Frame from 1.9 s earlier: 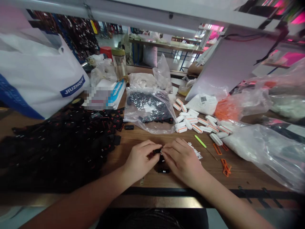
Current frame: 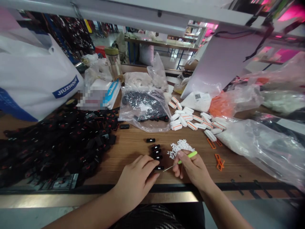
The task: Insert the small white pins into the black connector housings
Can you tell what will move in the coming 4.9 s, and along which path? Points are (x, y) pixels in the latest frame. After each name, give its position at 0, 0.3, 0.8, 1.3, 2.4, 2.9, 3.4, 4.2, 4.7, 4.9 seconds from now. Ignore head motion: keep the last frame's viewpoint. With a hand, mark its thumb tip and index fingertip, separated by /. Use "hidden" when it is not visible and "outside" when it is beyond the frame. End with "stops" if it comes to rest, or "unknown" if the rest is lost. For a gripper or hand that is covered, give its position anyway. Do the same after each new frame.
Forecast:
green-handled pick tool: (184, 159) (182, 163) (182, 164) (181, 168) (178, 171) (185, 161) (179, 155) (191, 150) (182, 154) (182, 154)
left hand: (156, 174)/(160, 165) (157, 172)/(161, 168) (157, 172)/(161, 168) (157, 172)/(161, 170) (157, 172)/(160, 169) (158, 174)/(161, 170) (155, 159)/(158, 157) (156, 161)/(160, 156) (159, 160)/(161, 160) (158, 157)/(161, 159)
right hand: (176, 152)/(173, 164) (174, 155)/(171, 167) (173, 157)/(171, 169) (173, 160)/(171, 173) (170, 164)/(170, 178) (178, 153)/(173, 164) (171, 148)/(168, 158) (185, 142)/(179, 152) (175, 146)/(171, 157) (175, 146)/(171, 156)

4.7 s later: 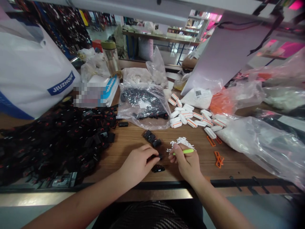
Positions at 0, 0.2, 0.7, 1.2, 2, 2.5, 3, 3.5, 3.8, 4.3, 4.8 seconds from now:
green-handled pick tool: (181, 153) (181, 152) (184, 154) (186, 157) (186, 156) (184, 157) (181, 161) (183, 160) (181, 160) (198, 157) (196, 159)
black connector housing: (157, 157) (158, 157) (158, 160) (157, 154) (157, 156) (157, 157) (157, 157) (157, 157) (156, 157) (149, 140) (147, 139)
left hand: (158, 158)/(160, 158) (157, 155)/(160, 157) (156, 163)/(162, 158) (157, 157)/(161, 152) (158, 160)/(163, 155) (158, 160)/(163, 156) (158, 159)/(163, 156) (158, 160)/(164, 156) (158, 160)/(163, 156) (149, 142)/(154, 138) (146, 138)/(149, 142)
right hand: (175, 144)/(170, 155) (175, 144)/(170, 154) (177, 146)/(172, 155) (181, 149)/(173, 158) (180, 148)/(174, 158) (177, 149)/(171, 159) (173, 152)/(169, 164) (176, 152)/(170, 162) (172, 153)/(168, 163) (193, 147)/(184, 156) (190, 150)/(181, 157)

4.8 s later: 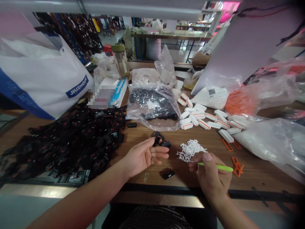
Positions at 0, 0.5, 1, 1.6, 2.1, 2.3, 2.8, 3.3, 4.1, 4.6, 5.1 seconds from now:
green-handled pick tool: (212, 166) (212, 167) (212, 168) (216, 168) (218, 169) (218, 171) (197, 150) (190, 151) (187, 153) stops
black connector housing: (156, 141) (155, 141) (156, 141) (165, 165) stops
black connector housing: (166, 145) (166, 145) (166, 145) (166, 145) (166, 145) (165, 146) (163, 152) stops
left hand: (155, 140)/(158, 144) (155, 141)/(158, 144) (157, 144)/(159, 143) (165, 168)/(170, 162) (168, 148)/(165, 142) (166, 148)/(165, 144) (162, 155)/(164, 153) (163, 156)/(164, 156) stops
right hand: (204, 155)/(193, 163) (204, 156)/(193, 163) (205, 156)/(193, 164) (209, 156)/(197, 163) (211, 157)/(198, 164) (210, 158)/(197, 164) (186, 143)/(183, 152) (181, 143)/(177, 154) (179, 145)/(176, 156) stops

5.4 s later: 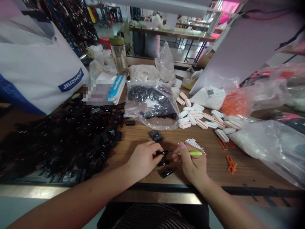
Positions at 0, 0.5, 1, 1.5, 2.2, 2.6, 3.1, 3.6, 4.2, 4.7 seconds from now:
green-handled pick tool: (187, 153) (184, 151) (194, 150) (200, 149) (187, 147) stops
black connector housing: (158, 138) (158, 138) (158, 138) (158, 139) (161, 146) stops
left hand: (161, 155)/(162, 155) (160, 156)/(162, 155) (162, 157)/(163, 155) (158, 142)/(156, 138) (159, 148)/(161, 147) (159, 148)/(161, 147) stops
right hand: (179, 145)/(174, 155) (176, 143)/(173, 153) (188, 140)/(180, 151) (195, 139)/(185, 149) (180, 139)/(174, 148) (179, 139)/(173, 148) (176, 138)/(172, 148) (178, 137)/(174, 147) stops

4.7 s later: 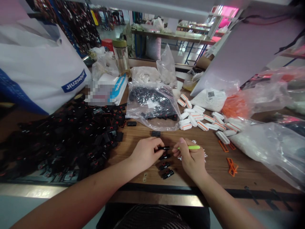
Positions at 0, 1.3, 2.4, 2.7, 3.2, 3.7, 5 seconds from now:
green-handled pick tool: (187, 148) (200, 147) (186, 147) (185, 147) (185, 147) (185, 148) (182, 146)
black connector housing: (156, 134) (156, 133) (161, 142) stops
left hand: (162, 150)/(163, 151) (154, 136)/(156, 133) (160, 144)/(162, 142) stops
right hand: (180, 139)/(174, 149) (195, 136)/(185, 146) (179, 138)/(173, 145) (177, 138)/(172, 145) (178, 138)/(172, 146) (177, 138)/(172, 147) (174, 138)/(171, 146)

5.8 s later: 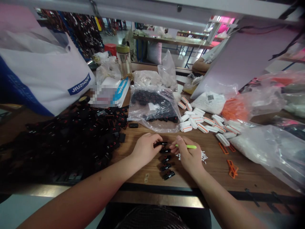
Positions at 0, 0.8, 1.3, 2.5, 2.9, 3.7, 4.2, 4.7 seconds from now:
green-handled pick tool: (184, 146) (182, 145) (188, 151) (181, 157) (181, 158) (177, 158) (184, 153) (183, 156)
black connector housing: (163, 144) (163, 144) (160, 138) stops
left hand: (160, 146)/(162, 144) (160, 146)/(162, 144) (159, 141)/(158, 139) stops
right hand: (176, 137)/(172, 146) (173, 137)/(171, 145) (178, 143)/(175, 148) (174, 149)/(168, 151) (174, 149)/(167, 152) (170, 151)/(163, 151) (176, 146)/(169, 147) (175, 147)/(169, 150)

